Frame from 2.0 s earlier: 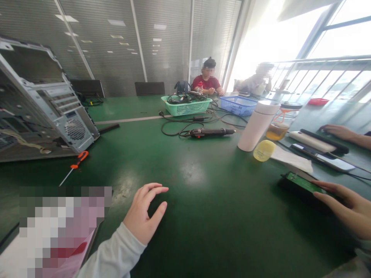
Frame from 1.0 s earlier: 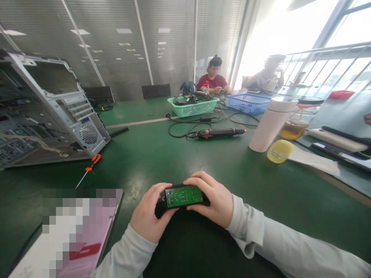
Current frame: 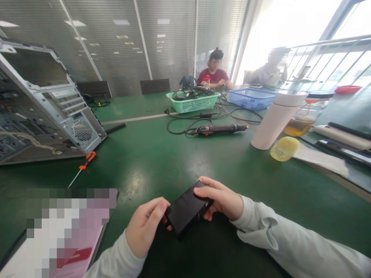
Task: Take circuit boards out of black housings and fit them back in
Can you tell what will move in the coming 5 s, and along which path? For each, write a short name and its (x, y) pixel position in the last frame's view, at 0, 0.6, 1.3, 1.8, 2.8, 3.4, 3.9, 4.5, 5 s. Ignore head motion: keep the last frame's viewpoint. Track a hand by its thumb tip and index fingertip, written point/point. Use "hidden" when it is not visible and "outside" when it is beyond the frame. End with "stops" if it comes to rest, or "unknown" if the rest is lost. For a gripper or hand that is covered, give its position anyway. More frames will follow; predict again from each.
black plastic housing: (188, 208) (191, 198) (197, 208) (193, 203) (195, 182) (208, 168) (261, 181) (363, 207) (363, 207)
green circuit board with display: (183, 192) (188, 195) (179, 206) (155, 193) (156, 193) (156, 192) (157, 193) (159, 185) (155, 188)
left hand: (168, 199)/(170, 220) (174, 205)/(173, 197) (168, 203)/(176, 195) (151, 188)/(167, 192) (152, 187)/(166, 190) (155, 188)/(166, 190) (156, 190)/(168, 191) (153, 187)/(160, 186) (162, 192)/(153, 182)
right hand: (191, 190)/(196, 190) (192, 205)/(191, 182) (189, 207)/(193, 202) (192, 192)/(193, 186) (201, 170)/(196, 194) (210, 179)/(212, 163) unknown

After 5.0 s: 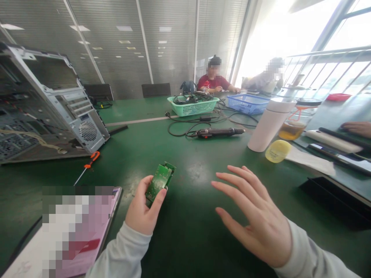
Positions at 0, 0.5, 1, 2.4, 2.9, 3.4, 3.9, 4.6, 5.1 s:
black plastic housing: (336, 199) (336, 199) (336, 199) (336, 199) (326, 191) (322, 188) (184, 197) (185, 193) (188, 192)
green circuit board with display: (159, 184) (179, 209) (192, 196) hidden hidden (320, 184) (183, 195) (183, 190) (184, 190)
left hand: (165, 188)/(157, 179) (180, 214)/(180, 195) (180, 210)/(170, 180) (177, 206)/(171, 180) (175, 205)/(171, 182) (177, 208)/(174, 184) (176, 206)/(175, 184) (170, 198)/(169, 187) (172, 197)/(171, 192)
right hand: (222, 205)/(212, 186) (179, 219)/(179, 193) (191, 203)/(192, 191) unknown

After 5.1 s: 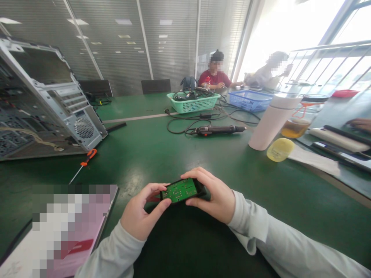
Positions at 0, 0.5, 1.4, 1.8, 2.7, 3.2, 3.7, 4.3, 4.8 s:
black plastic housing: (184, 192) (189, 203) (188, 205) (189, 206) (191, 203) (191, 181) (188, 179) hidden hidden
green circuit board with display: (180, 191) (181, 196) (181, 197) (180, 200) (165, 193) (158, 190) (158, 188) (160, 184) (161, 186)
left hand: (168, 197)/(167, 192) (165, 199)/(168, 199) (162, 199)/(168, 192) (171, 206)/(176, 192) unknown
right hand: (186, 201)/(182, 180) (185, 197)/(186, 189) (184, 203)/(183, 191) (183, 204)/(186, 196) (189, 185)/(189, 184) (196, 173)/(184, 195) (194, 168)/(186, 189) unknown

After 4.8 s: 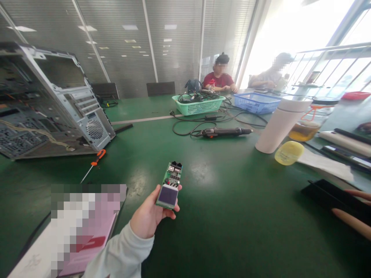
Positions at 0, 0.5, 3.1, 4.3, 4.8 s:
black plastic housing: hidden (321, 199) (337, 200) (192, 192) (195, 193)
green circuit board with display: (170, 186) (178, 188) (334, 193) (189, 190) (192, 188)
left hand: (162, 184)/(179, 187) (171, 189)/(184, 197) (181, 205)/(187, 196) (178, 202)/(176, 185) unknown

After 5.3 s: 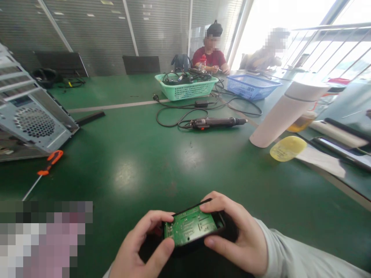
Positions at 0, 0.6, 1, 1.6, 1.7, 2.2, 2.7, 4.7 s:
black plastic housing: (194, 229) (202, 246) (203, 253) hidden hidden hidden hidden hidden
green circuit board with display: (191, 225) (189, 220) (188, 219) (183, 225) (181, 226) (188, 231) (149, 204) (134, 200)
left hand: (171, 237)/(172, 225) (174, 223)/(173, 220) (169, 224)/(172, 220) (167, 215)/(168, 231) (166, 215)/(170, 229) (185, 242)/(192, 238) (144, 202)/(161, 200) (129, 207)/(151, 195)
right hand: (203, 244)/(202, 213) (203, 234)/(201, 211) (202, 237)/(195, 196) (197, 236)/(190, 211) (196, 232)/(189, 210) (197, 234)/(183, 214) (205, 213)/(193, 203) (303, 199)/(319, 167)

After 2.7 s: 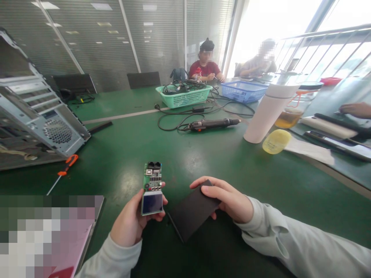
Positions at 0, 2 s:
black plastic housing: (194, 211) (339, 201)
green circuit board with display: (152, 189) (140, 185)
left hand: (149, 187)/(163, 187) (136, 190)/(154, 182)
right hand: (198, 189)/(191, 188) (285, 179)/(295, 150)

